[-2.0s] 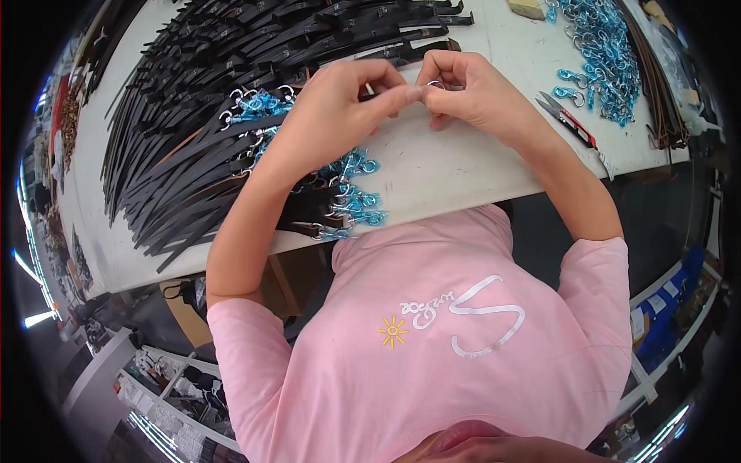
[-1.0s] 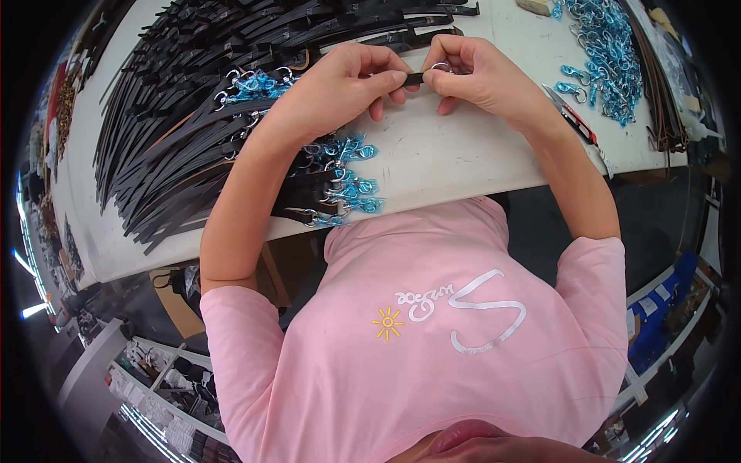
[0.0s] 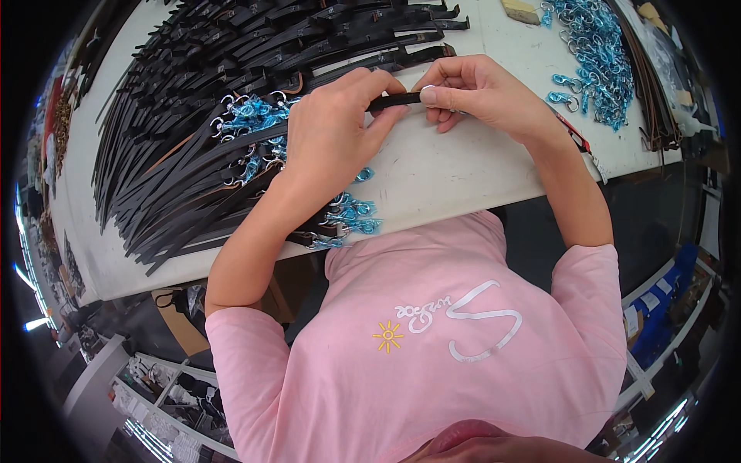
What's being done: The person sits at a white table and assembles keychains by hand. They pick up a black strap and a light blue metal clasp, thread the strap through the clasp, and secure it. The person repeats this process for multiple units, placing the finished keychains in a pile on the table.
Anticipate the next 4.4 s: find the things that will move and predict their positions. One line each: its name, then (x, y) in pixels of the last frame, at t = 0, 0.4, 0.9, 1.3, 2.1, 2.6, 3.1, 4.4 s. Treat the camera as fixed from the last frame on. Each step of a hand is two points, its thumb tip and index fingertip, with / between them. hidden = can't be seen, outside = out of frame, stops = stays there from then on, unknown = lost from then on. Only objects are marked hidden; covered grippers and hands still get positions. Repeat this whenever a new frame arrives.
black leather strap: (261, 135) (263, 136) (261, 137) (264, 135) (263, 134) (263, 136) (260, 138) (254, 155)
left hand: (395, 109)/(392, 91) (395, 112)/(396, 93) (396, 113)/(392, 96) (393, 114)/(391, 97) (397, 115)/(391, 98) (401, 118)/(389, 104) (401, 100)/(395, 110) (378, 134)/(377, 117)
right hand: (422, 96)/(418, 101) (426, 98)/(423, 102) (426, 100)/(424, 105) (423, 102)/(422, 106) (419, 104)/(421, 108) (415, 104)/(418, 106) (417, 101)/(419, 105) (397, 123)/(403, 129)

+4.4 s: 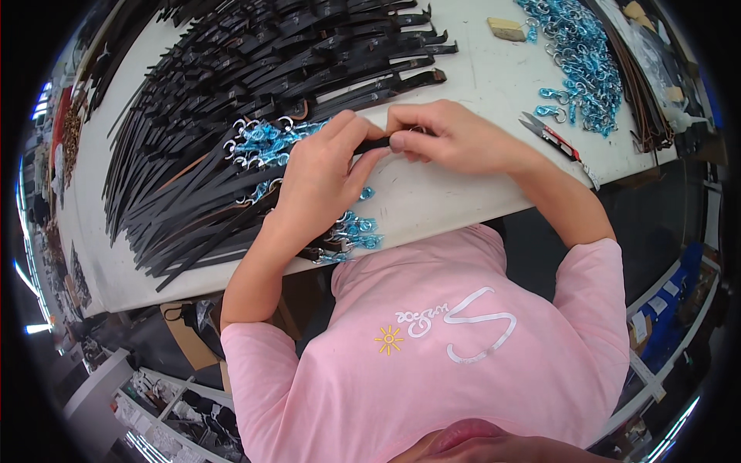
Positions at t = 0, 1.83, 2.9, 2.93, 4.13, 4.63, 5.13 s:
black leather strap: (264, 176) (215, 236) stops
black leather strap: hidden hidden (227, 179) (227, 179) (230, 168) (230, 163) (225, 177)
light blue metal clasp: hidden hidden (354, 106) (354, 105) (387, 111) (386, 115) (374, 124)
left hand: (377, 155)/(375, 140) (66, 154)/(69, 121) (335, 104)/(340, 124) (336, 104)/(340, 124) (340, 133)/(351, 106) (331, 130)/(343, 108) (349, 140)/(355, 109)
right hand: (394, 145)/(400, 150) (536, 32)/(538, 24) (367, 104)/(360, 94) (366, 103)/(360, 94) (393, 106)/(390, 102) (393, 106)/(394, 110) (379, 114)/(375, 114)

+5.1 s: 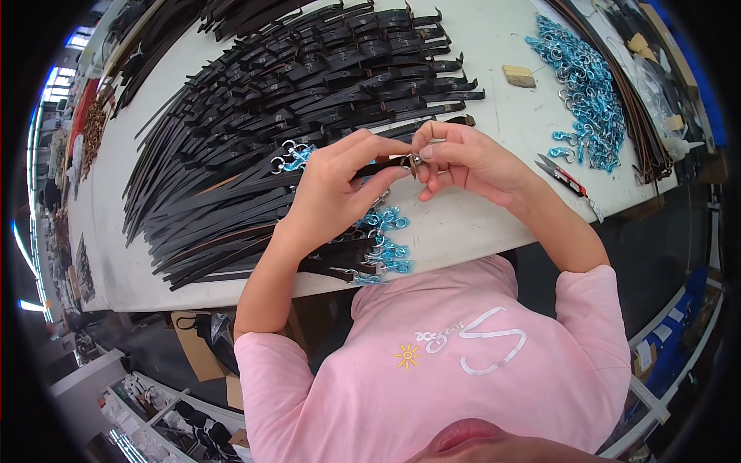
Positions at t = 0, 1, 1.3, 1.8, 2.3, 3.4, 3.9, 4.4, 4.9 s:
black leather strap: (276, 194) (278, 181) (276, 183) (276, 183) (276, 181) (272, 184) (280, 180) (278, 181) (272, 183)
light blue metal clasp: (416, 161) (421, 126) (420, 128) (417, 132) (411, 137) (416, 141) stops
left hand: (394, 173)/(401, 146) (401, 136)/(408, 122) (400, 138)/(407, 128) (398, 139)/(403, 128) (396, 141)/(397, 136) (397, 150)/(400, 134) (402, 144)/(407, 134) (403, 145)/(406, 133) (406, 153)/(401, 150)
right hand: (422, 153)/(416, 153) (417, 140)/(408, 138) (412, 144)/(407, 145) (405, 145)/(402, 152) (405, 147)/(403, 157) (418, 151)/(409, 153) (413, 151)/(406, 155) (412, 152)/(406, 157) (412, 157)/(412, 166)

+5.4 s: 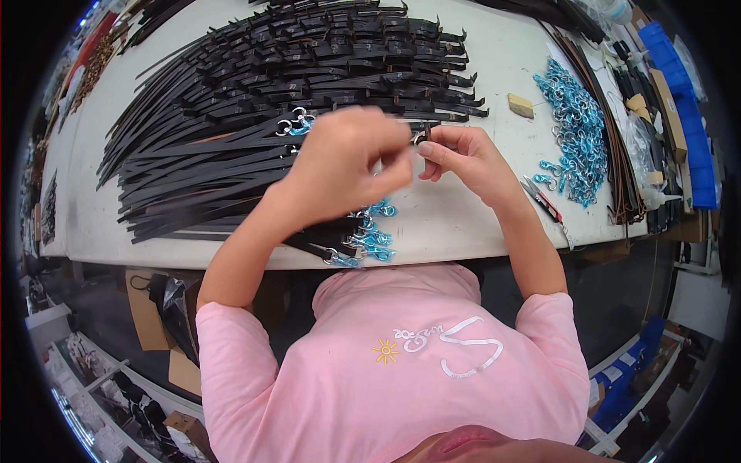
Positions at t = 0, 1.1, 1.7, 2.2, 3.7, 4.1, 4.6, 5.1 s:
black leather strap: (272, 141) (310, 140) (271, 143) (259, 145) (255, 156) (256, 161) (281, 146) (288, 152)
light blue metal clasp: (420, 139) (438, 145) (423, 140) (424, 136) (428, 141) (421, 142) (436, 140) (426, 159)
left hand: (404, 167)/(383, 165) (340, 148)/(352, 124) (377, 150)/(388, 128) (390, 144)/(391, 149) (420, 227)/(409, 231) (417, 210)/(420, 208) (401, 141)/(404, 124) (403, 164)/(418, 136)
right hand: (418, 150)/(411, 155) (435, 153)/(428, 147) (417, 150)/(416, 143) (419, 147)/(417, 139) (424, 148)/(419, 141) (418, 151)/(414, 146) (438, 137)/(422, 139) (426, 147)/(417, 156)

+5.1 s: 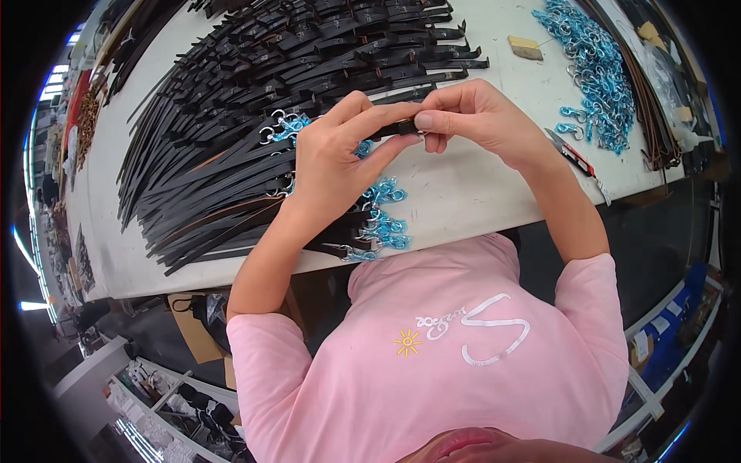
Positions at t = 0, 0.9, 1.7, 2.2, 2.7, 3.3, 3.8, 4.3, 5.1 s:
black leather strap: (272, 163) (276, 160) (273, 153) (276, 148) (280, 152) (281, 155) (283, 157) (298, 156) (303, 155)
light blue metal clasp: (424, 133) (426, 132) (449, 127) (452, 123) (451, 122) (442, 125) (437, 127) (453, 129) (449, 129)
left hand: (400, 142)/(409, 109) (398, 147)/(404, 125) (395, 132)/(391, 115) (394, 131)/(389, 112) (397, 129)/(393, 113) (404, 132)/(397, 120) (408, 141)/(405, 126) (419, 148)/(417, 130) (426, 144)/(423, 130)
right hand: (418, 121)/(414, 131) (415, 134)/(419, 143) (419, 117)/(424, 123) (419, 115)/(424, 122) (419, 115)/(422, 121) (422, 113)/(417, 122) (429, 126)/(421, 130) (442, 134)/(441, 141) (439, 134)/(439, 141)

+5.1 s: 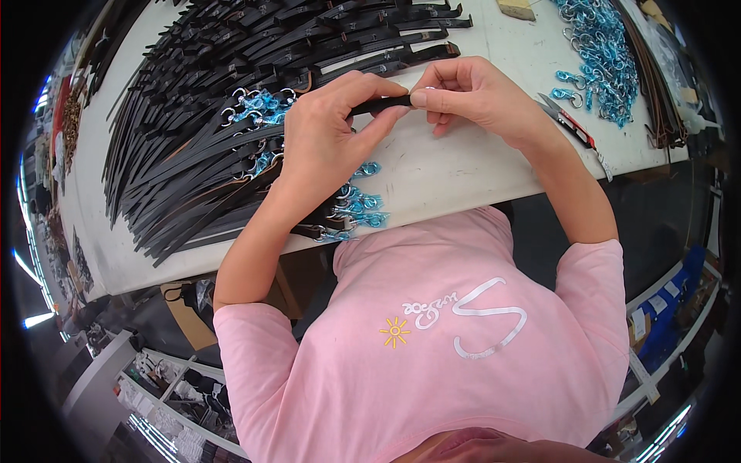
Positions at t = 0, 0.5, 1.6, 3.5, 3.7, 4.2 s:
light blue metal clasp: (427, 94) (434, 101) (442, 108) (446, 111) stops
left hand: (400, 111)/(396, 95) (398, 113)/(395, 98) (377, 103)/(384, 100) (395, 111)/(390, 110) (394, 111)/(389, 112) (396, 105)/(394, 109)

